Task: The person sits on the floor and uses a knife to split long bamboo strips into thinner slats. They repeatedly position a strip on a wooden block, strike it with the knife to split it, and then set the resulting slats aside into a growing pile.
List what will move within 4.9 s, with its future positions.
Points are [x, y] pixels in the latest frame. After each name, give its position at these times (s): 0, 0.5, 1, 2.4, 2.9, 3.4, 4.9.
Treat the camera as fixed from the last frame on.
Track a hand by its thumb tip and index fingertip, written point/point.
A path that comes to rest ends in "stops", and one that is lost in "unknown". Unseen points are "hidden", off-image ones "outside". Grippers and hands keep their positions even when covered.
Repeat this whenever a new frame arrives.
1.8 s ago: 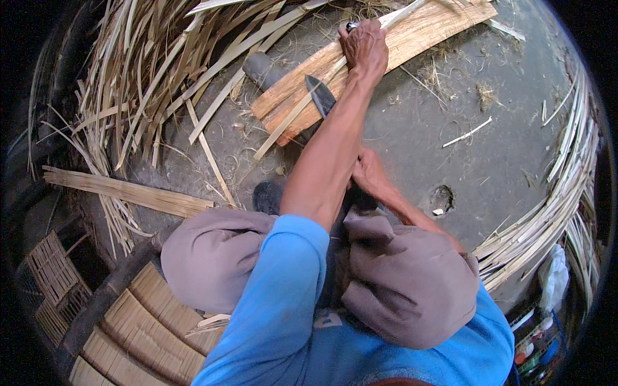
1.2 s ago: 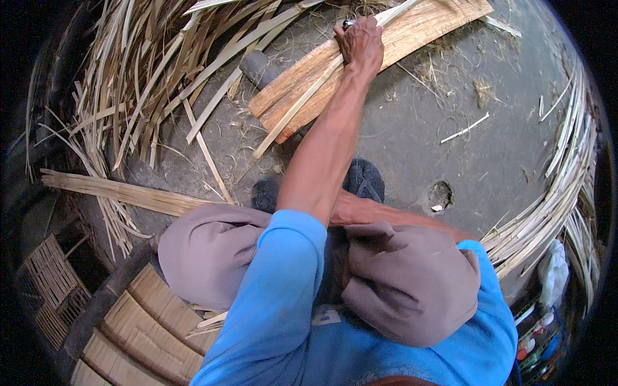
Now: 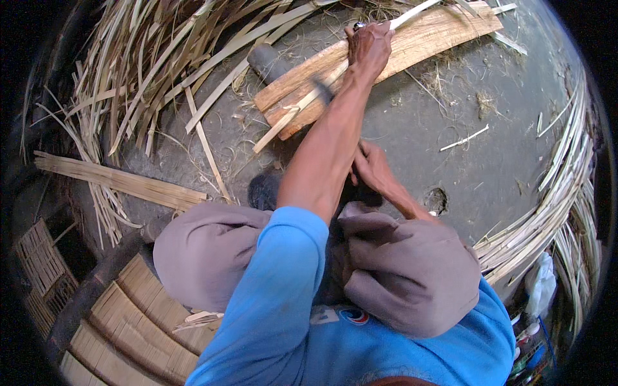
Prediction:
knife with black handle: [324, 93] [309, 107] [294, 128] [270, 181] [429, 101] [378, 89] [424, 53]
long thin bamboo strip: [343, 69] [329, 72] [337, 69] [338, 73] [353, 64] [358, 80] [315, 97]
left hand: [378, 32]/[377, 28] [381, 28]/[378, 35] [382, 29]/[379, 35] [387, 37]/[383, 33] [268, 96]/[257, 106] [257, 170]/[254, 188] [213, 207]/[216, 206]
right hand: [337, 162]/[338, 166] [337, 155]/[339, 161] [340, 148]/[340, 158] [322, 197]/[320, 191] [416, 123]/[423, 112] [379, 132]/[388, 124] [423, 85]/[432, 87]

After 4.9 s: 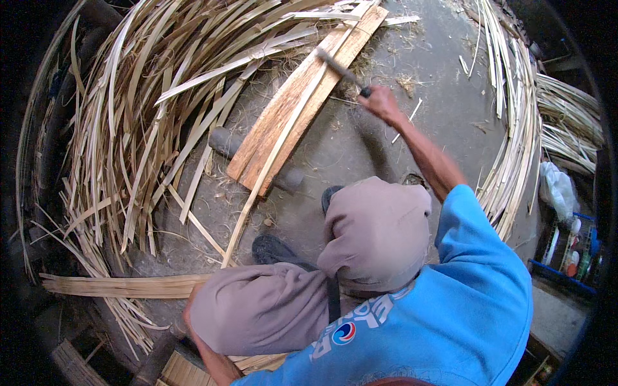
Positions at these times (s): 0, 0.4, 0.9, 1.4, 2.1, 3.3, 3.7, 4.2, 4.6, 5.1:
knife with black handle: [345, 73] [302, 143] [357, 63] [321, 101] [311, 109] [301, 139] [336, 84] [354, 60] [291, 139] [343, 77]
long thin bamboo strip: [275, 150] [270, 163] [269, 175] [267, 166] [272, 175] [265, 171] [262, 170] [261, 153] [254, 150] [253, 174]
left hand: [225, 271]/[228, 271] [241, 228]/[237, 223] [232, 253]/[233, 260] [240, 234]/[237, 242] [255, 220]/[261, 229] [240, 234]/[242, 246] [232, 234]/[235, 248] [227, 222]/[229, 222] [230, 186]/[227, 182] [212, 245]/[210, 238]
right hand: [356, 99]/[365, 98] [336, 159]/[338, 147] [368, 93]/[371, 91] [340, 137]/[341, 127] [332, 137]/[339, 134] [333, 153]/[335, 143] [345, 116]/[351, 111] [365, 85]/[372, 87] [324, 154]/[331, 144] [356, 109]/[361, 104]

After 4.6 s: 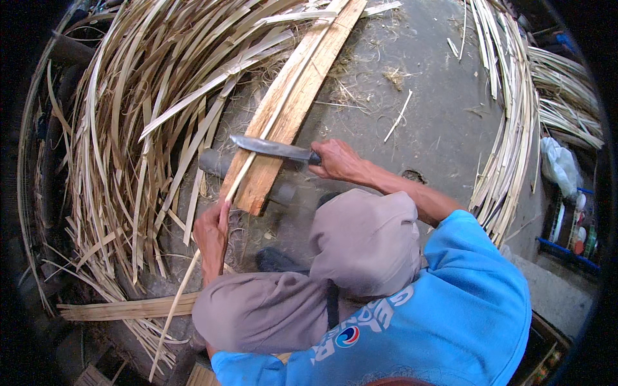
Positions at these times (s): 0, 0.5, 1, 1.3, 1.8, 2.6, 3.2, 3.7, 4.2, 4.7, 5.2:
knife with black handle: [280, 151] [327, 78] [342, 61] [386, 53] [334, 76] [328, 92] [357, 81] [322, 120] [307, 141] [308, 128] [311, 100]
long thin bamboo strip: [243, 170] [247, 191] [248, 190] [235, 187] [251, 191] [248, 194] [243, 177] [244, 199] [243, 200] [243, 199] [224, 211]
left hand: [225, 208]/[222, 203] [216, 264]/[214, 257] [211, 275]/[207, 268] [202, 271]/[200, 268] [238, 210]/[243, 231] [232, 224]/[235, 247] [222, 221]/[216, 208] [220, 259]/[218, 249] [220, 258]/[219, 250] [217, 262]/[211, 250] [185, 301]/[177, 294]
right hand: [316, 163]/[322, 150] [344, 110]/[349, 103] [356, 93]/[360, 84] [376, 66]/[382, 78] [345, 105]/[357, 103] [337, 125]/[346, 121] [360, 98]/[364, 104] [328, 136]/[338, 153] [317, 162]/[324, 171] [316, 151]/[325, 158] [332, 131]/[338, 120]

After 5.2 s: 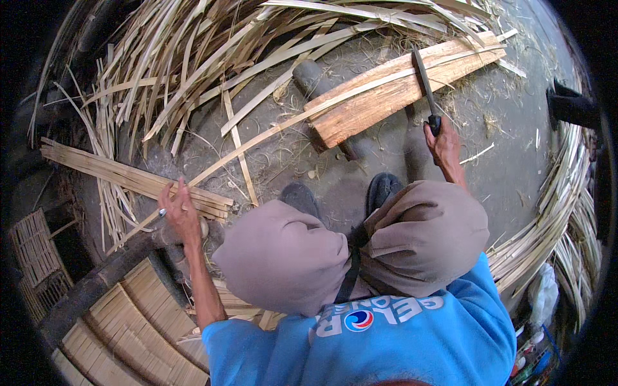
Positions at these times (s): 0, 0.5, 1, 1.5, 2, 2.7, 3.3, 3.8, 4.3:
knife with black handle: [427, 90] [385, 105] [423, 101] [383, 109] [428, 88] [407, 103] [461, 87] [476, 92] [447, 87]
long thin bamboo strip: [288, 124] [335, 107] [326, 110] [304, 116] [282, 119] [310, 110] [310, 116] stops
left hand: [186, 189]/[182, 176] [291, 128]/[280, 143] [262, 140]/[248, 155] [228, 157]/[216, 173] [184, 181]/[178, 185] [257, 137]/[246, 153] [249, 147]/[236, 164] [247, 150]/[236, 166] [303, 127]/[298, 114]
right hand: [427, 126]/[436, 121] [396, 131]/[406, 135] [417, 137]/[421, 136] [412, 129]/[419, 130] [437, 111]/[440, 121] [432, 123]/[439, 124] [455, 109]/[457, 111] [469, 107]/[470, 118] [443, 112]/[445, 121]

